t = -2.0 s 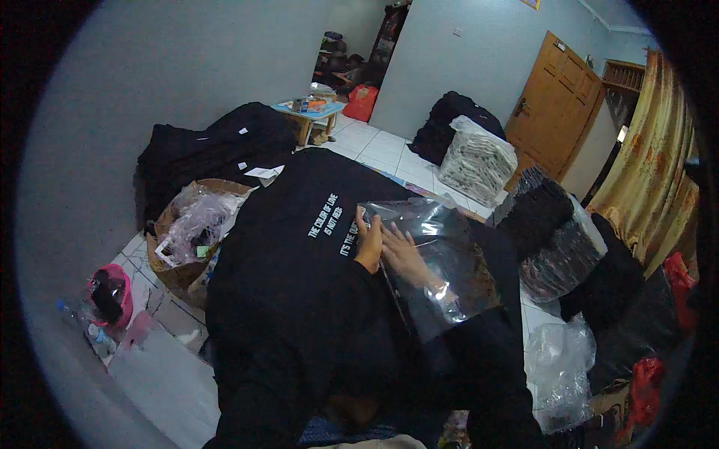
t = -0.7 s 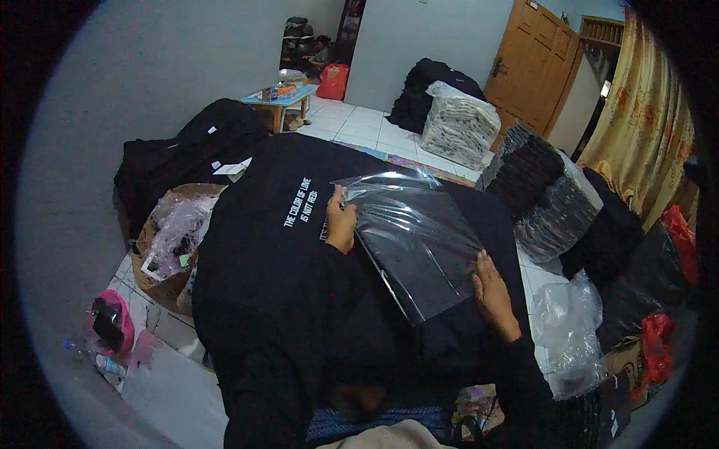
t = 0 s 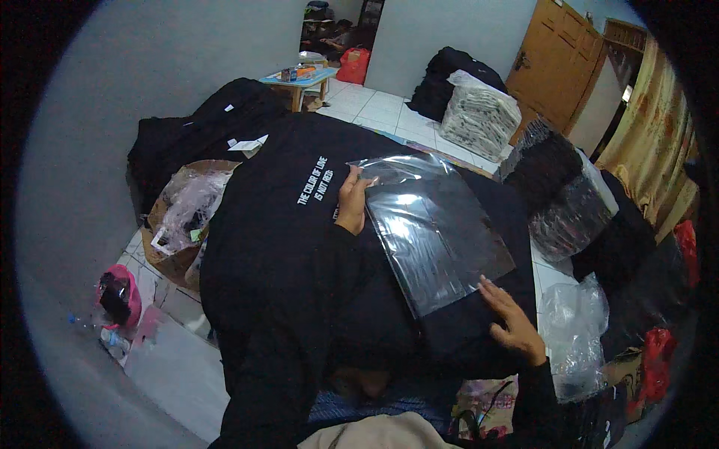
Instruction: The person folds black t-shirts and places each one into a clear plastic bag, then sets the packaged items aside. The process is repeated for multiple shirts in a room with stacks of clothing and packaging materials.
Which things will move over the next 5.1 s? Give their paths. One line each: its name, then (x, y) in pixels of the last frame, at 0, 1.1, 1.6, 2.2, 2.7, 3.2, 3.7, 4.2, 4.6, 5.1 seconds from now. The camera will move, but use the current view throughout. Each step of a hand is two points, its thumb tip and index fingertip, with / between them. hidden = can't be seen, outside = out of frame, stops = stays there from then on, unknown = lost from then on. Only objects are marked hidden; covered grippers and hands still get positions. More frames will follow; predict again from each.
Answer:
first black t-shirt: (444, 258) (442, 264) (444, 264) (467, 277) (461, 207) (433, 253) stops
first clear plastic bag: (433, 230) (428, 233) (434, 235) (444, 229) (464, 201) (437, 253) (437, 254) stops
left hand: (368, 180)/(358, 165) (414, 318)/(393, 291) (409, 331)/(403, 328) (406, 238)/(405, 231) (400, 40)/(409, 41) (343, 310)/(337, 304) (364, 321)/(352, 318) (346, 317)/(344, 322) (348, 317)/(342, 320) (355, 328)/(352, 306)
right hand: (488, 322)/(477, 288) (501, 283)/(511, 260) (516, 283)/(513, 275) (573, 261)/(565, 250) (619, 167)/(608, 150) (517, 335)/(513, 341) (386, 322)/(386, 313) (356, 326)/(362, 317) (499, 357)/(499, 354) (527, 345)/(534, 329)

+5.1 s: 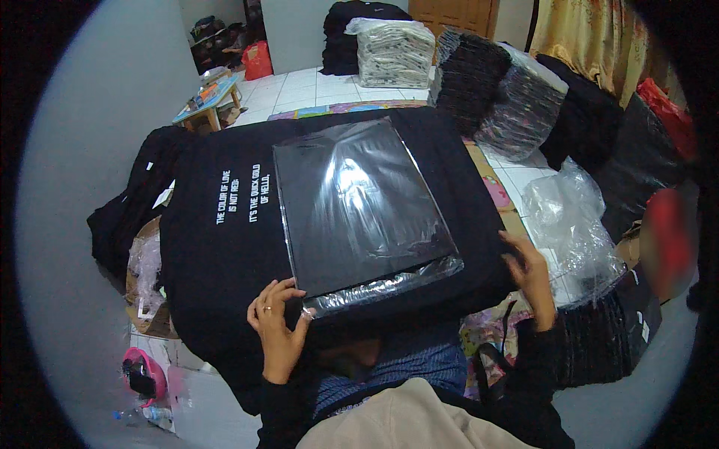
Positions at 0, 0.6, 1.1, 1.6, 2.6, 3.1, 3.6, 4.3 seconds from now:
first black t-shirt: (359, 211) (359, 211) (359, 211) (352, 214) (344, 214) (420, 94) (376, 234) (520, 217)
first clear plastic bag: (359, 216) (352, 217) (350, 219) (351, 214) (345, 214) (420, 93) (374, 235) (520, 217)
left hand: (313, 314)/(299, 296) (302, 302)/(291, 305) (291, 249)/(290, 238) (338, 182)/(318, 158) (282, 214)/(257, 192) (246, 248)/(240, 230) (298, 249)/(274, 225) (281, 254)/(270, 236)
right hand: (512, 262)/(513, 243) (456, 262)/(459, 262) (447, 207)/(444, 197) (345, 178)/(352, 149) (399, 178)/(416, 159) (386, 57)/(394, 52) (457, 257)/(469, 278) (608, 195)/(598, 187)

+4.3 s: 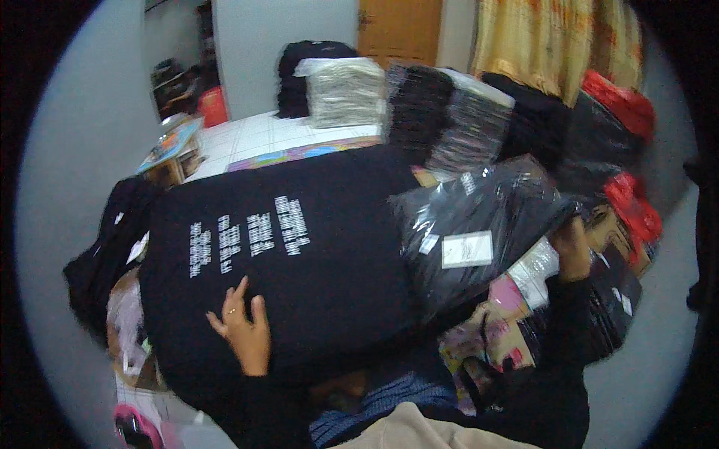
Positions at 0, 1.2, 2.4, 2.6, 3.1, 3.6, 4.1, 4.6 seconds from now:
first black t-shirt: (477, 236) (613, 291) (610, 281) stops
first clear plastic bag: (477, 236) (613, 291) (610, 281) stops
second black t-shirt: (292, 264) (292, 264) (292, 264) (297, 264) (277, 260) (259, 157) (272, 268) (293, 258)
left hand: (257, 300)/(244, 283) (249, 311)/(243, 298) (185, 375)/(171, 381) (193, 412)/(198, 420) (105, 286)/(124, 269) (48, 261)/(53, 239) (115, 341)/(105, 302) (150, 275)/(147, 274)
right hand: (562, 198)/(551, 192) (597, 287)/(598, 285) (261, 371)/(246, 327) (254, 399)/(229, 359) (441, 247)/(420, 244) (504, 128)/(497, 118) (472, 205)/(467, 210) (444, 223)/(456, 199)

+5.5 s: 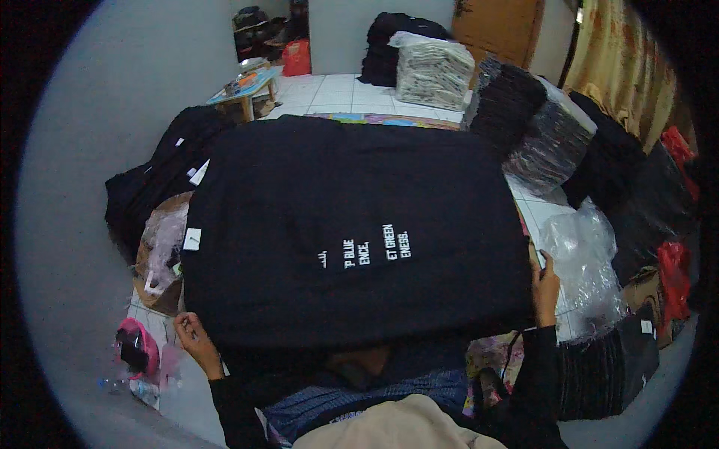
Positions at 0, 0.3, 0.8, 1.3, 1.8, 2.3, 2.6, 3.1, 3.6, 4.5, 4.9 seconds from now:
second black t-shirt: (359, 236) (336, 239) (304, 247) (304, 248) (348, 240) (345, 237) (343, 236) (352, 235) (339, 268) (363, 251) (361, 268)
left hand: (188, 315)/(189, 317) (195, 344)/(212, 340) (215, 336)/(211, 336) (209, 322)/(192, 312) (219, 277)/(207, 274) (211, 269)/(200, 274) (218, 218)/(211, 208) (255, 140)/(239, 126) (176, 209)/(172, 184) (199, 190)/(193, 195) (229, 229)/(223, 213)
right hand: (534, 263)/(547, 246) (461, 232)/(462, 201) (302, 227)/(308, 214) (362, 330)/(335, 297) (524, 249)/(521, 231) (526, 245)/(531, 233) (473, 230)/(469, 197) (470, 156)/(469, 140) (525, 217)/(526, 206) (498, 176)/(506, 170) (514, 214)/(508, 211)

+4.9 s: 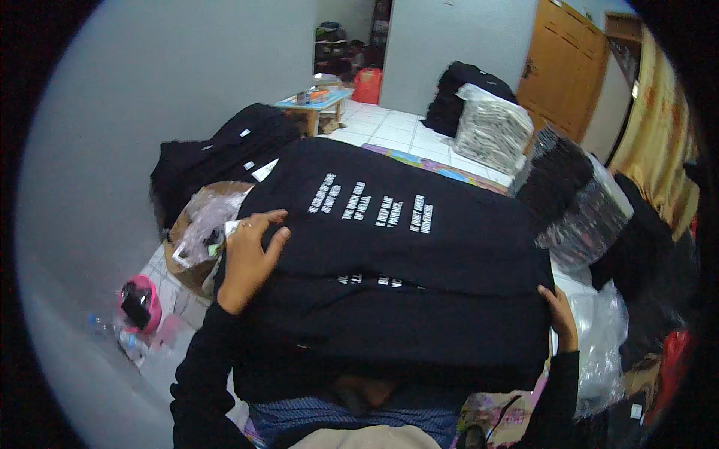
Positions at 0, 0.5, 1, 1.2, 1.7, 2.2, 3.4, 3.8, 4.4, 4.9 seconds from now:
second black t-shirt: (388, 303) (354, 295) (343, 295) (342, 291) (398, 239) (420, 283) (409, 285) (408, 283) (449, 288) (455, 280)
left hand: (284, 232)/(281, 215) (234, 309)/(245, 303) (232, 324)/(232, 321) (234, 320)/(221, 310) (280, 190)/(240, 167) (353, 301)/(343, 280) (355, 201)/(347, 201) (361, 245)/(349, 214) (468, 253)/(483, 203) (418, 222)/(421, 206)
right hand: (541, 285)/(536, 282) (309, 206)/(325, 194) (297, 210)/(308, 190) (290, 209)/(299, 197) (537, 221)/(546, 207) (486, 313)/(489, 315) (470, 215)/(472, 214) (468, 222)/(480, 225) (475, 224)/(469, 213) (478, 221)/(462, 232)

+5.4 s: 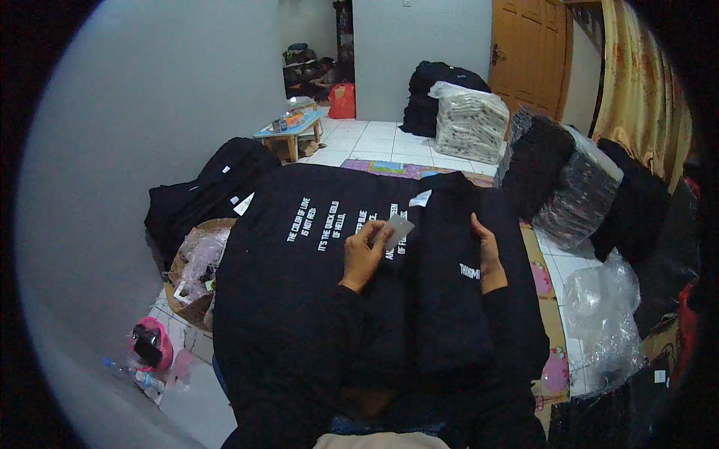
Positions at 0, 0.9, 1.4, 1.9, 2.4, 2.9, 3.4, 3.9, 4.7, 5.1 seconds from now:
second black t-shirt: (453, 275) (432, 281) (428, 288) (430, 287) (506, 256) (506, 260) (499, 263) (501, 259) (444, 281) (445, 284)
second clear plastic bag: hidden hidden (201, 399) (204, 401) (209, 400) (201, 398) (176, 362) (362, 212) (404, 192) (412, 205)
left hand: (390, 229)/(386, 226) (366, 291)/(368, 269) (234, 411)/(232, 408) (220, 419)/(221, 414) (220, 424)/(194, 415) (195, 410)/(180, 406) (148, 341)/(129, 345) (370, 229)/(403, 197) (414, 197)/(439, 186) (454, 235)/(485, 220)
right hand: (473, 212)/(456, 217) (427, 249)/(429, 233) (423, 243)/(435, 234) (428, 241)/(448, 236) (485, 219)/(468, 220) (475, 218)/(458, 220) (469, 217)/(453, 220) (470, 216)/(453, 217) (441, 232)/(441, 226) (444, 227)/(443, 220)

